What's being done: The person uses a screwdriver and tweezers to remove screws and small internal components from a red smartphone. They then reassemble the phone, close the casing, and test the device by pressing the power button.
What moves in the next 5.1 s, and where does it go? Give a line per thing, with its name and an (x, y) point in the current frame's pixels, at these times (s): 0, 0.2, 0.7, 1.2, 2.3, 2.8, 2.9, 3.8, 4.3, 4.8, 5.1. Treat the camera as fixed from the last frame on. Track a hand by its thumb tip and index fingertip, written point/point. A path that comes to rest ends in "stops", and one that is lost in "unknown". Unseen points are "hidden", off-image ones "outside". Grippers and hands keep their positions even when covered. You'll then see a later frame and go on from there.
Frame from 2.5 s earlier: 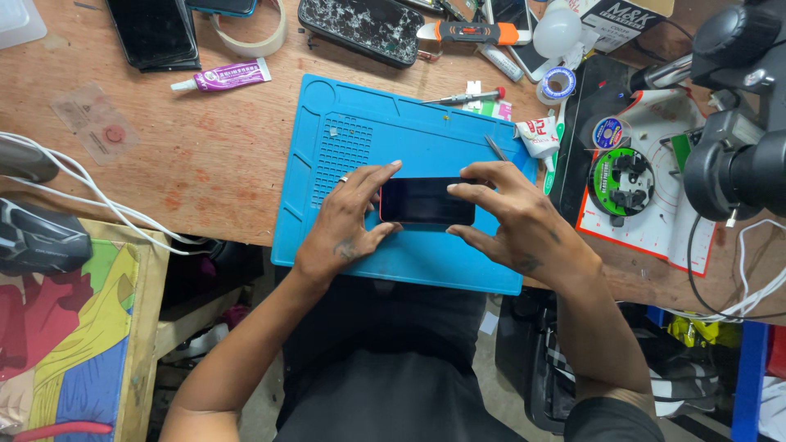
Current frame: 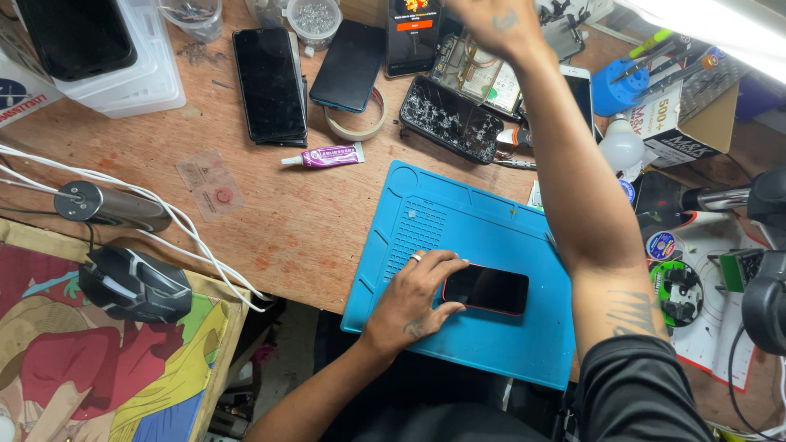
red smartphone: (485, 289) (485, 291) (486, 290) (485, 290) (491, 298) (490, 294) (490, 293) (492, 292) (499, 293) (504, 295) (509, 296)
left hand: (463, 312)/(464, 263) (463, 313)/(465, 263) (465, 313)/(465, 263) (465, 312)/(465, 263) (468, 319)/(471, 268) (467, 314)/(470, 266) (467, 314)/(470, 265) (468, 315)/(474, 260) (479, 319)/(483, 258) (485, 326)/(481, 261) (484, 326)/(481, 260)
right hand: (441, 12)/(462, 3) (423, 40)/(446, 18) (416, 41)/(444, 17) (418, 42)/(438, 13) (453, 60)/(476, 20) (418, 40)/(449, 22) (417, 40)/(448, 22) (566, 211)/(574, 193) (507, 329)/(520, 274) (505, 332)/(518, 272) (513, 337)/(514, 281)

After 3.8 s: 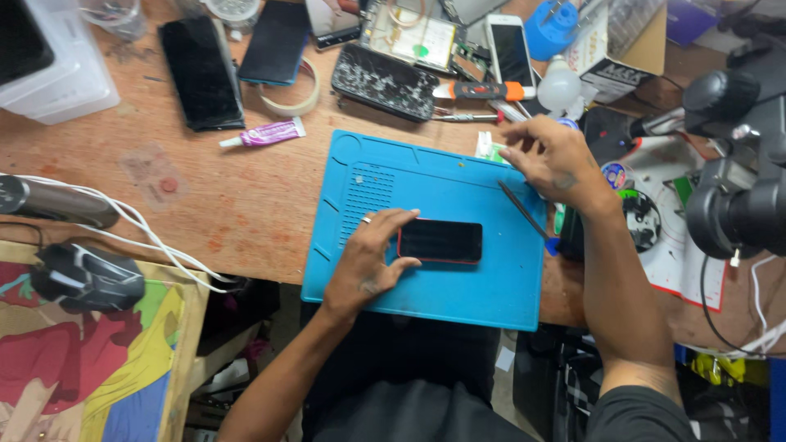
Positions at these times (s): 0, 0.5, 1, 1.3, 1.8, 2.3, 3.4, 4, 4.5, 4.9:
red smartphone: (440, 241) (445, 240) (450, 241) (454, 240) (453, 242) (447, 235) (433, 242) (428, 236) (422, 225) (443, 239)
left hand: (420, 266)/(418, 211) (430, 268)/(423, 207) (434, 272)/(425, 212) (432, 272)/(425, 211) (422, 246)/(419, 208) (413, 238)/(411, 204) (412, 226)/(411, 223) (399, 220)/(399, 218) (389, 215)/(391, 212) (444, 249)/(439, 228)
right hand: (501, 152)/(507, 134) (460, 275)/(462, 218) (457, 277)/(460, 216) (464, 280)/(454, 224) (465, 276)/(451, 228) (455, 264)/(456, 225) (436, 243)/(438, 232) (472, 236)/(461, 226) (465, 233)/(459, 214) (472, 251)/(474, 231)

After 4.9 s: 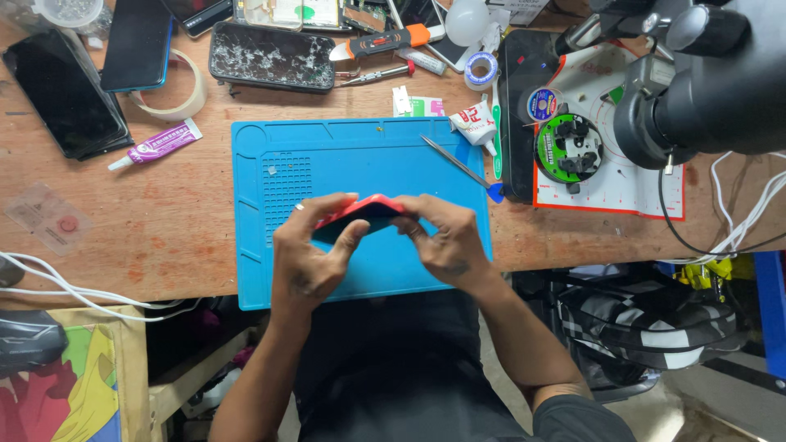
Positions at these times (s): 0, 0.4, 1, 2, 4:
red smartphone: (359, 216) (356, 225) (309, 228) (240, 216) (290, 221)
blue silicone repair mat: (361, 210) (361, 210) (361, 210) (306, 200) (322, 201)
left hand: (359, 226)/(350, 205) (347, 212)/(349, 206) (269, 197)/(292, 200) (188, 186)/(220, 178) (265, 179)/(289, 198)
right hand: (394, 221)/(391, 200) (367, 241)/(368, 222) (410, 290)/(427, 243) (353, 286)/(339, 253) unknown

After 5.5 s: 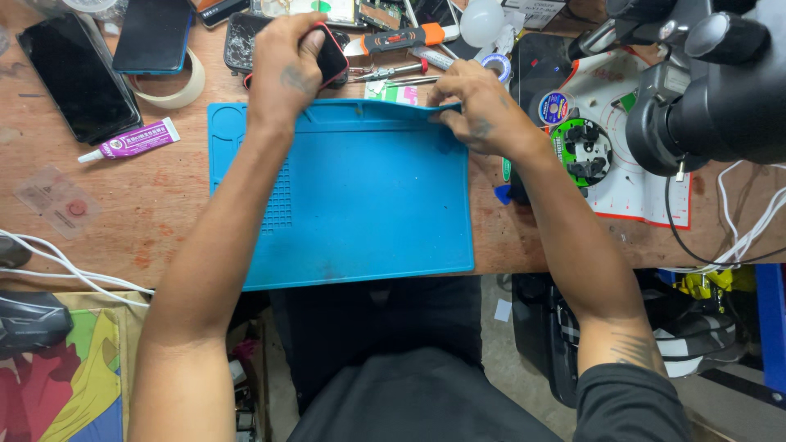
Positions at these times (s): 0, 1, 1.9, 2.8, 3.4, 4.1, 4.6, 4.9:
red smartphone: (322, 55) (233, 172) (221, 199) stops
blue silicone repair mat: (340, 194) (429, 190) (426, 192) (427, 192) (453, 260) (561, 369) (583, 369) (574, 371)
left hand: (318, 31)/(320, 14) (220, 133)/(212, 127) (308, 119)/(301, 122) (311, 164)/(298, 142) (373, 211)/(380, 210) (614, 354)/(592, 335) (654, 382)/(656, 366) (676, 377)/(663, 372)
right hand: (437, 121)/(433, 107) (526, 124)/(522, 105) (514, 161)/(532, 124) (539, 208)/(558, 200) (545, 289)/(549, 276) (568, 364)/(561, 341) (641, 347)/(651, 335) (658, 363)/(661, 349)

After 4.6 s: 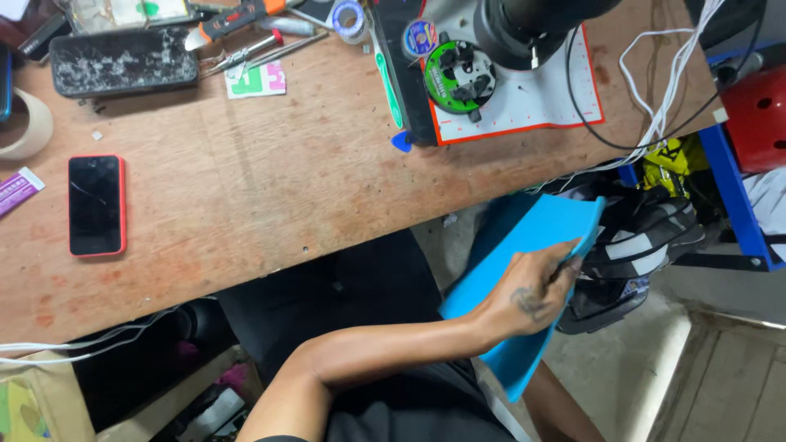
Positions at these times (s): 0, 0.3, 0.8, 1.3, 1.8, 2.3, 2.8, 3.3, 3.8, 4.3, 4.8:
red smartphone: (97, 205) (97, 205) (97, 205) (97, 205) (97, 205) (97, 205) (97, 205) (104, 196) (82, 191) (171, 168) (220, 157)
blue silicone repair mat: (522, 282) (494, 280) (507, 301) (557, 299) (391, 238) (293, 202) (297, 210) (300, 204) stops
left hand: (579, 271)/(583, 257) (570, 251)/(567, 254) (603, 303)/(621, 269) outside/(699, 372) (242, 240)/(248, 208) (178, 210)/(135, 176) (142, 215)/(107, 194) (170, 212)/(110, 197) (144, 196)/(84, 193) (230, 159)/(208, 146) (261, 169)/(259, 139)
right hand: (595, 252)/(602, 237) (607, 260)/(609, 246) (602, 299)/(603, 280) (524, 266)/(498, 260) (526, 214)/(516, 196) (359, 131)/(370, 62) (337, 118)/(330, 86) (314, 74)/(313, 65) (312, 77)/(317, 72) (289, 94)/(290, 90) (272, 141)/(266, 133)

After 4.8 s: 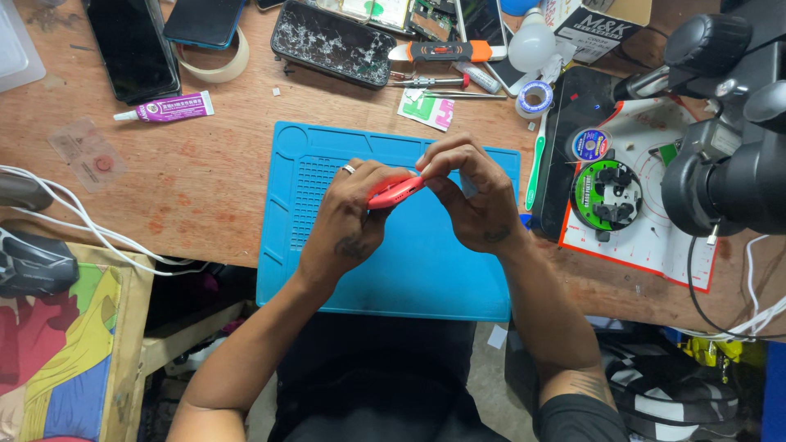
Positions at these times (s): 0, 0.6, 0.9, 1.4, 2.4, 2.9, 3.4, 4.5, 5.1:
red smartphone: (395, 193) (395, 197) (394, 197) (393, 196) (384, 188) (382, 194) (381, 194) (375, 194) (371, 194)
left hand: (397, 199)/(414, 173) (392, 204)/(409, 180) (391, 206)/(408, 180) (391, 203)/(407, 179) (408, 198)/(408, 177) (413, 203)/(403, 184) (403, 198)/(399, 183) (391, 196)/(393, 172) (389, 197)/(392, 177)
right hand: (424, 181)/(427, 174) (422, 190)/(424, 181) (420, 191)/(421, 183) (421, 191)/(422, 182) (411, 186)/(406, 175) (406, 199)/(403, 187) (465, 122)/(466, 114) outside (452, 169)/(468, 142)

